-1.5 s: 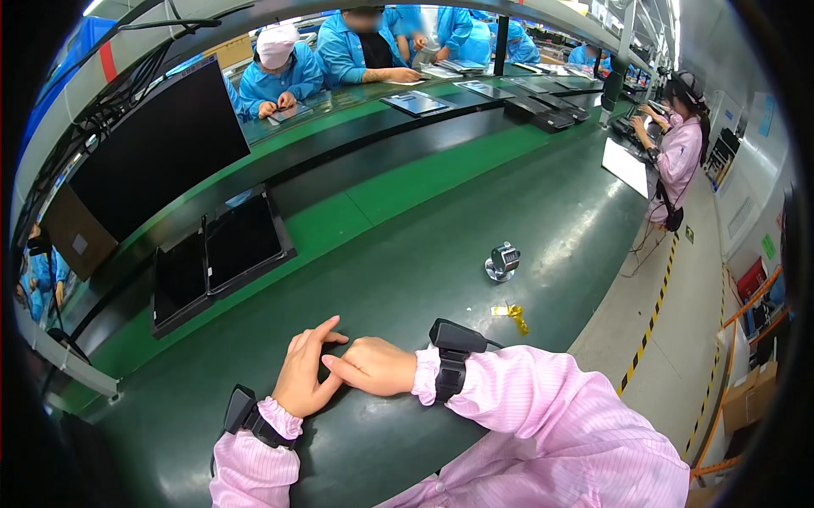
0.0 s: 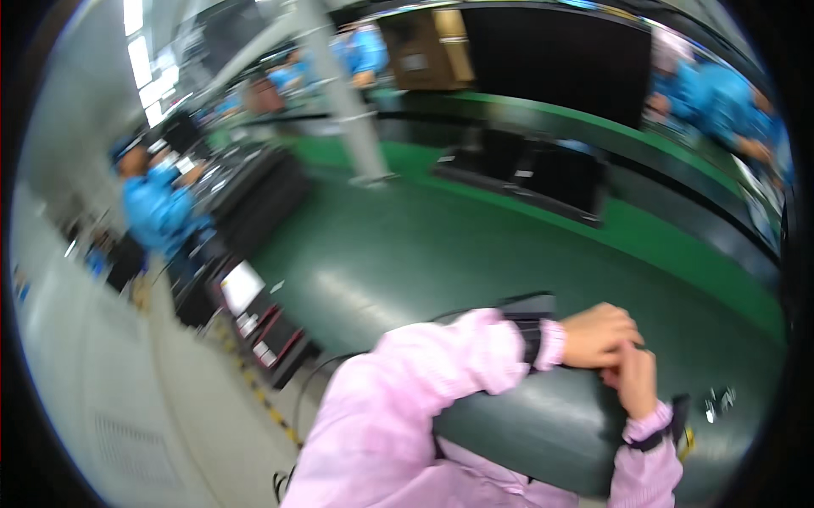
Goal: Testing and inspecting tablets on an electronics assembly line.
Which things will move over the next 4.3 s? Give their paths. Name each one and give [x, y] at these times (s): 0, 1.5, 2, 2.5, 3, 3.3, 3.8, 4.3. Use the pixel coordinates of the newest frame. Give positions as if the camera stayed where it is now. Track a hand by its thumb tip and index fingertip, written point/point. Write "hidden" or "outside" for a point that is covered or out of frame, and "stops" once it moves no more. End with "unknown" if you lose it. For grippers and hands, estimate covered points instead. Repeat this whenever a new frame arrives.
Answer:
left hand: [618, 361]/[633, 344] [630, 347]/[631, 335] [628, 334]/[632, 319] [627, 346]/[624, 330] [625, 355]/[617, 338] [628, 356]/[625, 337] [618, 362]/[637, 323] [610, 360]/[634, 314]
right hand: [628, 337]/[605, 369] [644, 325]/[629, 333] [663, 320]/[658, 305] [629, 338]/[622, 326] [629, 344]/[619, 342] [640, 341]/[630, 346] [630, 336]/[632, 325] [629, 330]/[640, 318]

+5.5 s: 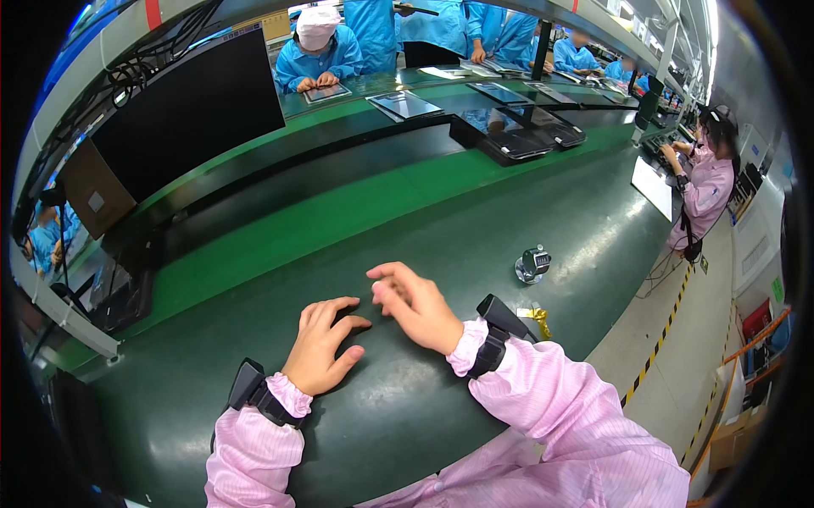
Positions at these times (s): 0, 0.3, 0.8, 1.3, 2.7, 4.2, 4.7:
black foam tray: [523, 132] [523, 132] [523, 132] [523, 132] [523, 132] [523, 132] [475, 139]
black tablet with protective film: [504, 133] [504, 133] [504, 133] [504, 133] [504, 133] [504, 133] [440, 145]
black tablet with protective film: [548, 124] [548, 124] [548, 124] [548, 124] [548, 124] [548, 124] [506, 128]
left hand: [367, 350]/[362, 317] [363, 337]/[358, 305] [363, 336]/[358, 310] [365, 339]/[361, 304] [366, 349]/[366, 301] [364, 224]/[340, 203] [412, 166]/[373, 168]
right hand: [373, 289]/[370, 289] [359, 327]/[365, 323] [360, 326]/[356, 309] [364, 311]/[367, 298] [367, 307]/[366, 301] [574, 146]/[575, 147] [533, 137]/[550, 135]

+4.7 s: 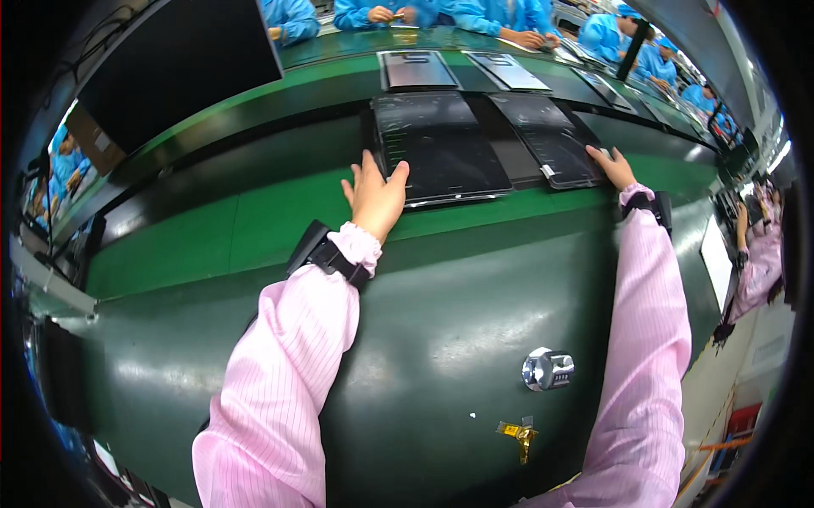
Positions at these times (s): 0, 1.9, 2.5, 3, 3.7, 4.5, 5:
black foam tray: [499, 142] [227, 422] stops
black tablet with protective film: [436, 146] [177, 441] stops
black tablet with protective film: [549, 137] [325, 422] stops
memory card with yellow tape tab: [511, 431] [414, 489] [410, 498] [405, 507] stops
memory card with yellow tape tab: [525, 443] [525, 443] [525, 443] [525, 443] [525, 417] [308, 507] [309, 502]
left hand: [405, 162]/[364, 152] [386, 478]/[394, 451] [385, 481]/[393, 454] [388, 487]/[392, 458] [397, 495]/[392, 460] [271, 488]/[251, 459] [269, 496]/[250, 463]
right hand: [592, 149]/[616, 150] [413, 499]/[427, 495] [410, 497]/[425, 496] [426, 494]/[427, 470] [529, 411]/[546, 405] outside outside/[269, 499]

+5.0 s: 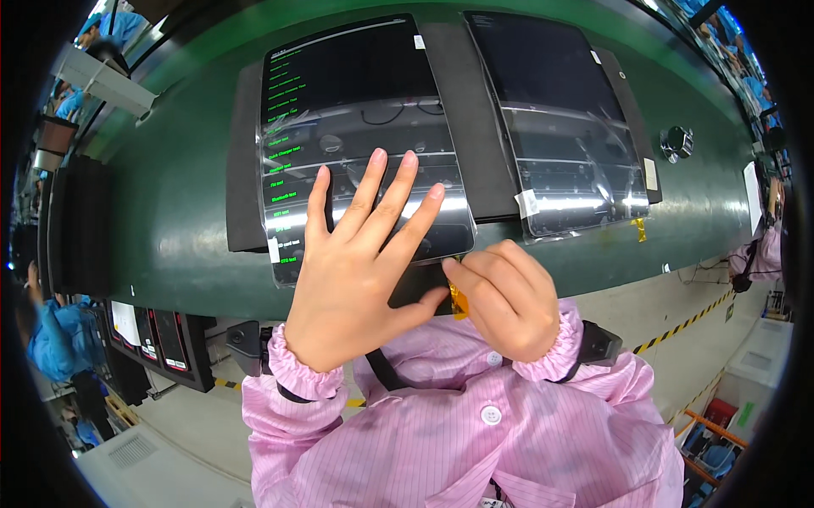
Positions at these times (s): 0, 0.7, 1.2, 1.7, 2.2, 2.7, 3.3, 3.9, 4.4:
black foam tray: [466, 133] [466, 133] [466, 133] [526, 124] [538, 123] stops
black tablet with protective film: [360, 142] [360, 142] [360, 142] [422, 134] [426, 126] stops
black tablet with protective film: [560, 127] [560, 127] [560, 127] [609, 139] stops
memory card with yellow tape tab: [458, 295] [461, 274] [523, 275] stops
left hand: [422, 278]/[442, 190] [428, 263]/[441, 196] [353, 228]/[313, 139] [260, 159]/[263, 120] [350, 158]/[351, 111] [284, 247]/[317, 189] [265, 309]/[310, 211] [277, 268]/[291, 177] [398, 280]/[292, 154]
right hand: [462, 287]/[456, 258] [472, 261]/[477, 220] [590, 218]/[608, 176] [683, 188]/[681, 170] [682, 163]/[668, 138] [656, 178]/[645, 158] [653, 209]/[642, 193] [640, 223]/[637, 211] [677, 216]/[688, 180]

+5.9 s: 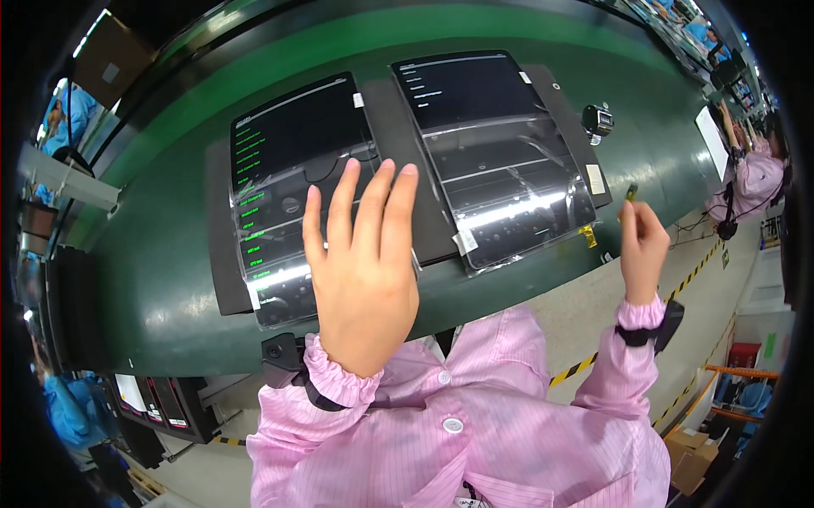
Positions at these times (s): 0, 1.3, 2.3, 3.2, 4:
memory card with yellow tape tab: [630, 197] [621, 174] stops
left hand: [383, 231]/[400, 171] [370, 272]/[374, 226] unknown
right hand: [627, 205]/[624, 216] [557, 168]/[552, 162] [550, 228]/[536, 200] [476, 344]/[476, 339] [458, 343]/[458, 339]

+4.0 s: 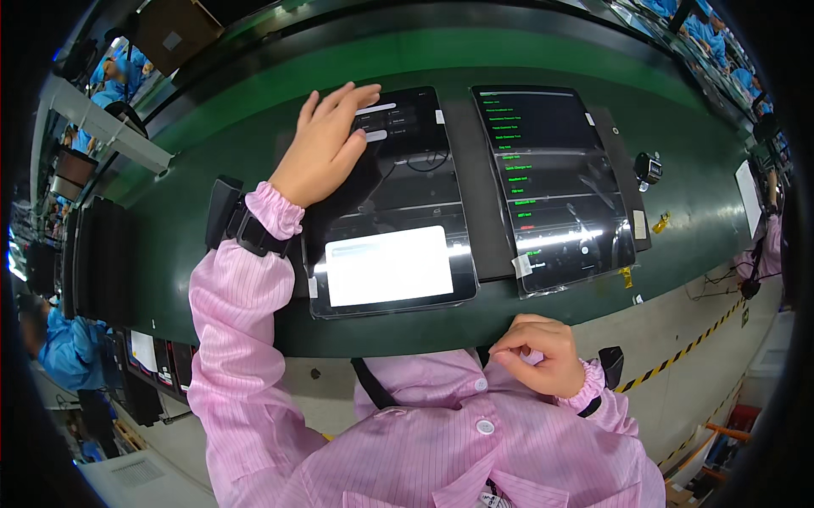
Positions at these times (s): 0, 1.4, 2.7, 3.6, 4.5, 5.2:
left hand: [353, 133]/[374, 87] [329, 225]/[355, 174] [598, 295]/[620, 239] [591, 290]/[607, 222] [596, 288]/[607, 226] [595, 279]/[607, 228]
right hand: [498, 355]/[499, 352] [503, 354]/[503, 350] [620, 271]/[639, 259] [618, 275]/[629, 251] [614, 283]/[611, 290] [612, 284]/[623, 251]

